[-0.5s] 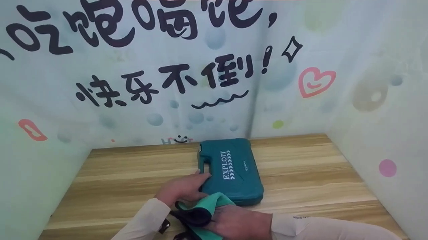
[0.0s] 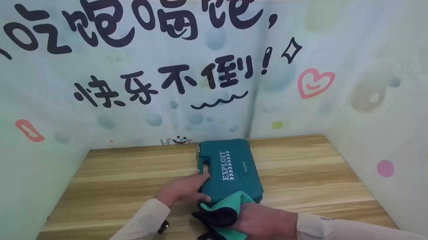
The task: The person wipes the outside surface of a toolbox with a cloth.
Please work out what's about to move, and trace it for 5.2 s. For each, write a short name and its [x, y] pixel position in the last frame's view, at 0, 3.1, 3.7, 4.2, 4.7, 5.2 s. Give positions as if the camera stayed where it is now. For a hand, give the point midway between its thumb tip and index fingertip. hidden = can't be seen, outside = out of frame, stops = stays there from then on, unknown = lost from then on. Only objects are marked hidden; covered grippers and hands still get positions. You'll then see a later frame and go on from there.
green cloth with black trim: [225, 214] hidden [248, 213] [248, 213] [221, 214] [202, 215]

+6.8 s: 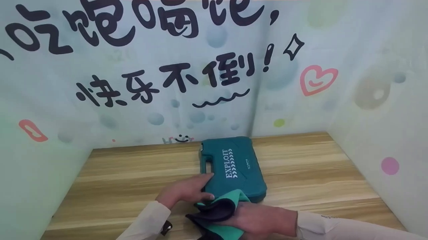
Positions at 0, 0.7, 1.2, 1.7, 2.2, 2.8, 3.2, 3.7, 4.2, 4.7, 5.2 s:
teal plastic toolbox: [233, 169] [233, 169] [233, 169] [233, 169] [233, 169] [233, 171] [230, 171] [217, 167] [212, 173] [233, 178] [234, 187]
green cloth with black trim: [218, 213] [230, 191] [255, 154] [265, 156] [270, 148] [256, 154] [262, 157] [290, 151] [300, 146] [295, 144] [291, 145]
left hand: [213, 179] [213, 180] [208, 167] [204, 164] [201, 165] [205, 169] [202, 166] [197, 152] [214, 148] [251, 162] [265, 188]
right hand: [214, 228] [236, 183] [269, 140] [274, 140] [275, 135] [253, 152] [266, 150] [296, 137] [305, 132] [304, 131] [298, 132]

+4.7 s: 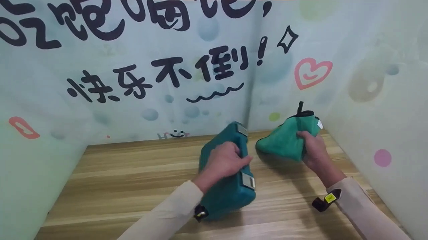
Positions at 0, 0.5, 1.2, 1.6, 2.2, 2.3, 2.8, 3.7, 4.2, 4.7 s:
teal plastic toolbox: [226, 172] [229, 181] [230, 180] [229, 180] [231, 179] stops
green cloth with black trim: [290, 137] [286, 139] [283, 138] [277, 137] [238, 152] [239, 150] [240, 145] [228, 148] [219, 150] [221, 147]
left hand: [245, 156] [259, 181] [257, 194] [244, 199] [251, 193] [249, 194] [244, 198] [243, 199] [241, 198] unknown
right hand: [299, 125] [292, 126] [288, 125] [280, 125] [239, 152] [239, 151] [238, 146] [219, 149] [211, 151] [213, 147]

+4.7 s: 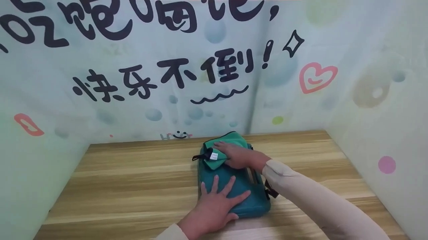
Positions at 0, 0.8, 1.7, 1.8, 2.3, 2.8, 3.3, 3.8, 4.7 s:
green cloth with black trim: [224, 149] [216, 159] [239, 145] [239, 144] [240, 145] [242, 157] [246, 166] [247, 159] [252, 148]
right hand: [216, 149] [215, 169] [234, 142] [235, 140] [238, 144] [243, 161] [249, 171] [252, 159] [247, 140]

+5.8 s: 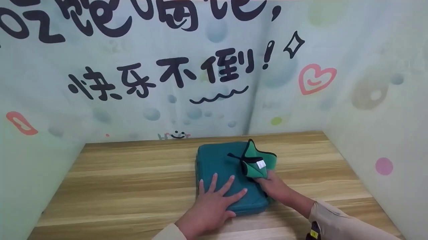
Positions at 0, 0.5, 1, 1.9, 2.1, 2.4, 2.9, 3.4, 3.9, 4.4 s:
green cloth with black trim: [257, 162] [255, 161] [259, 167] [257, 151] [256, 145] [255, 143] [257, 151] [261, 166] [249, 165] [246, 152]
right hand: [248, 167] [250, 165] [253, 173] [251, 148] [251, 142] [250, 138] [252, 148] [253, 168] [243, 170] [238, 155]

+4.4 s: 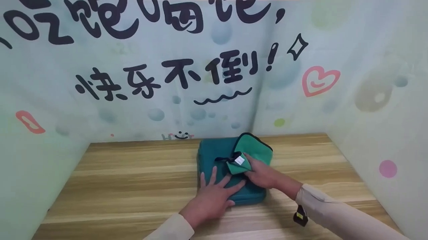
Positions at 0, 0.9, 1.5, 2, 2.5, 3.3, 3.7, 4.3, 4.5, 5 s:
green cloth with black trim: [249, 153] [250, 161] [248, 161] [224, 161] [212, 158] [167, 147] [194, 146] [192, 166] [193, 173] [194, 182]
left hand: [240, 188] [238, 189] [238, 186] [215, 149] [211, 150] [172, 140] [196, 147] [197, 166] [197, 175] [201, 183]
right hand: [242, 156] [243, 164] [237, 165] [217, 158] [200, 170] [228, 179] [230, 184] unknown

